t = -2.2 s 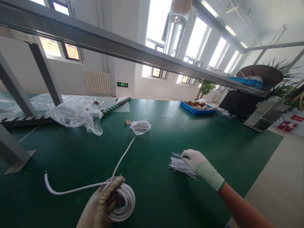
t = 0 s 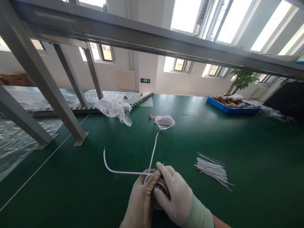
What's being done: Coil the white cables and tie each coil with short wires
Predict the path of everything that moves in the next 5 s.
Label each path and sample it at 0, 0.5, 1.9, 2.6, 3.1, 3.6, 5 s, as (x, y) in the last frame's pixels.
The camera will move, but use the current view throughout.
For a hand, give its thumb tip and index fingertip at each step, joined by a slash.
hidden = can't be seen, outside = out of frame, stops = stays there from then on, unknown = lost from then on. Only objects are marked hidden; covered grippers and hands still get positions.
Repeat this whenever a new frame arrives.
coiled white cable: (158, 190) (159, 193) (164, 194) (161, 188) (161, 196) (162, 201) (157, 195)
short white wire tie: (157, 187) (165, 178) (169, 183) (169, 181) (169, 180) (167, 184) (164, 180)
left hand: (157, 176)/(154, 174) (161, 172)/(159, 174) (166, 174)/(163, 181) (173, 177)/(170, 182) (161, 166)/(161, 176) (160, 167)/(164, 177) (158, 171)/(160, 173)
right hand: (158, 188)/(156, 164) (166, 179)/(158, 166) (172, 185)/(165, 182) (169, 182)/(174, 190) (172, 183)/(169, 182) (167, 185)/(169, 187) (165, 182)/(163, 181)

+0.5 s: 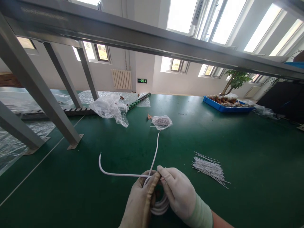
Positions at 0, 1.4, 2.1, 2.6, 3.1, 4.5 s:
coiled white cable: (157, 195) (162, 196) (159, 190) (159, 198) (160, 204) (155, 198)
short white wire tie: (162, 180) (166, 185) (167, 183) (167, 181) (165, 185) (162, 182)
left hand: (159, 173)/(156, 176) (163, 176)/(161, 182) (171, 178)/(168, 183) (158, 168)/(159, 177) (157, 169)/(162, 178) (155, 173)/(157, 174)
right hand: (164, 180)/(156, 167) (170, 186)/(162, 183) (167, 184)/(172, 191) (170, 185)/(166, 183) (164, 187)/(167, 188) (163, 183)/(161, 182)

